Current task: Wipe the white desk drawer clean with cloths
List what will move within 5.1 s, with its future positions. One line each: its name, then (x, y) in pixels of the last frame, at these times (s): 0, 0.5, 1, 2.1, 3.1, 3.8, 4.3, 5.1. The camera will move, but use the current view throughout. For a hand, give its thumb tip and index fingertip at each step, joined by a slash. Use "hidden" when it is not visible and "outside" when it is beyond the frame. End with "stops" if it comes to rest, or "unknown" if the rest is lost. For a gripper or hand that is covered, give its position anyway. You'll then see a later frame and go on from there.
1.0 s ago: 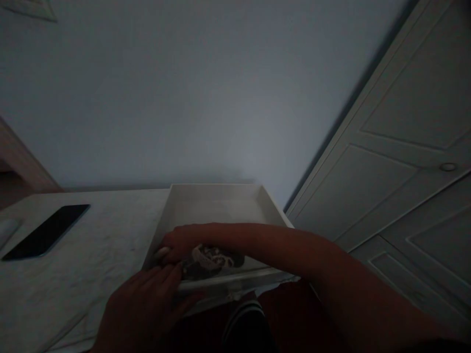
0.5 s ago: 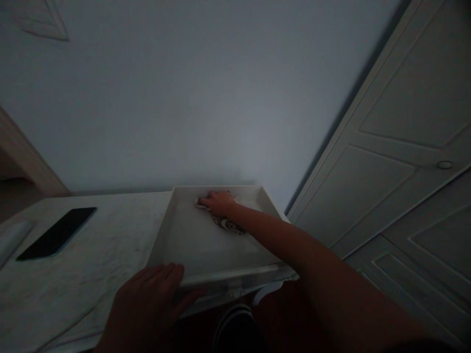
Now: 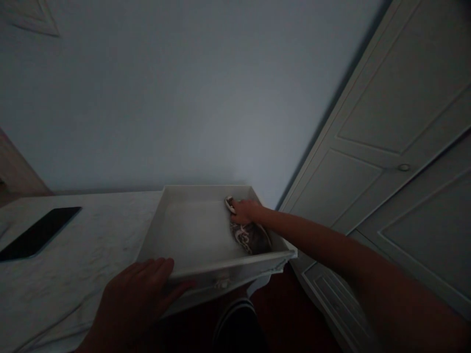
brown and beige patterned cloth: (247, 229) (206, 242) (203, 215) (211, 243) (239, 213) (190, 240) (197, 212) (245, 232)
right hand: (231, 218)/(232, 205) (201, 258)/(186, 240) (188, 209)/(184, 203) (206, 260)/(192, 243) (224, 216)/(221, 202) (183, 257)/(172, 247) (184, 213)/(182, 204) (229, 236)/(227, 223)

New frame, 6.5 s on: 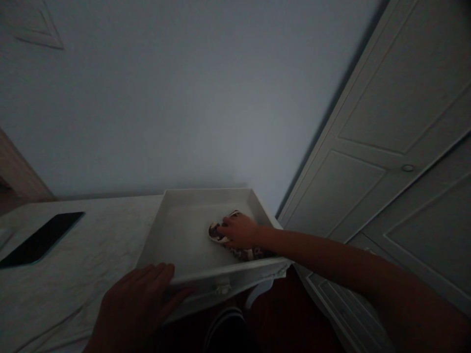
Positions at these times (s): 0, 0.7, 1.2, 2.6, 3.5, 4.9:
brown and beige patterned cloth: (238, 237) (186, 243) (204, 219) (207, 244) (197, 219) (191, 251)
left hand: (187, 285)/(169, 278) (186, 284)/(169, 280) (186, 284)/(168, 276) (187, 286)/(171, 279) (185, 284)/(168, 277) (187, 286)/(177, 274)
right hand: (222, 245)/(218, 231) (167, 254)/(159, 243) (188, 212)/(188, 207) (199, 258)/(187, 246) (182, 215)/(185, 207) (176, 271)/(170, 258)

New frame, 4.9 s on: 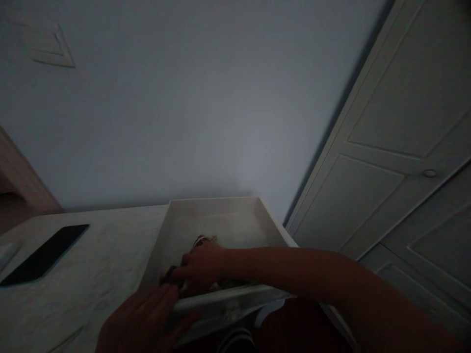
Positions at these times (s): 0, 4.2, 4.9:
brown and beige patterned cloth: (197, 268) (203, 245) (205, 233)
left hand: (194, 311)/(183, 296) (165, 314)/(142, 283) (134, 300)/(148, 296)
right hand: (181, 292)/(174, 275) (187, 256)/(177, 252) (192, 238)/(187, 226)

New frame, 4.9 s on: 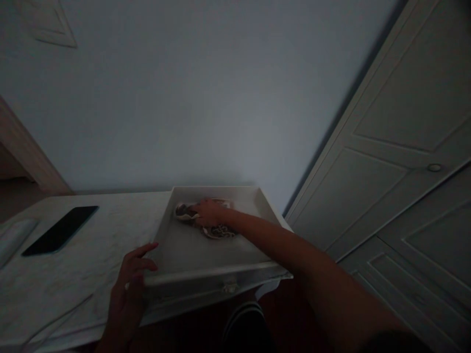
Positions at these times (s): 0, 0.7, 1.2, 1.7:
brown and beige patterned cloth: (207, 219) (207, 245) (261, 237) (243, 213)
left hand: (142, 270)/(154, 269) (164, 276)/(149, 268) (162, 278)/(148, 269) (162, 283)/(148, 271)
right hand: (194, 223)/(190, 212) (199, 261)/(188, 274) (258, 249)/(255, 255) (241, 215)/(231, 202)

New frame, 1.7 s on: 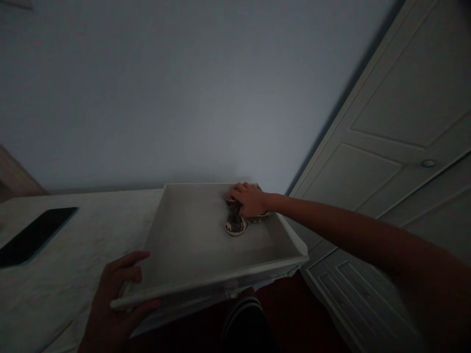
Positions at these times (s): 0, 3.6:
brown and beige patterned cloth: (241, 211) (192, 183)
left hand: (155, 293)/(138, 281) (238, 282)/(234, 276)
right hand: (240, 214)/(229, 200) (178, 178)/(184, 178)

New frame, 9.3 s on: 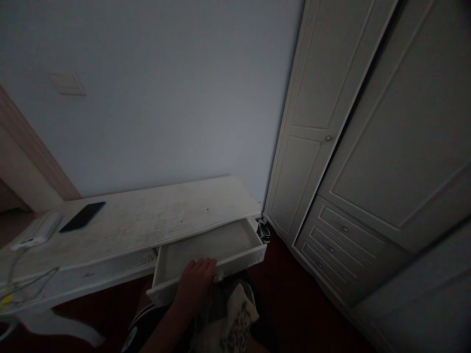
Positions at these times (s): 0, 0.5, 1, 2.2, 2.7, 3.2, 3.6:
white desk drawer: (208, 255) (207, 241) (207, 238) (207, 238) (207, 238) hidden hidden
left hand: (207, 271)/(215, 264) (207, 239)/(211, 222) (201, 233)/(207, 217) unknown

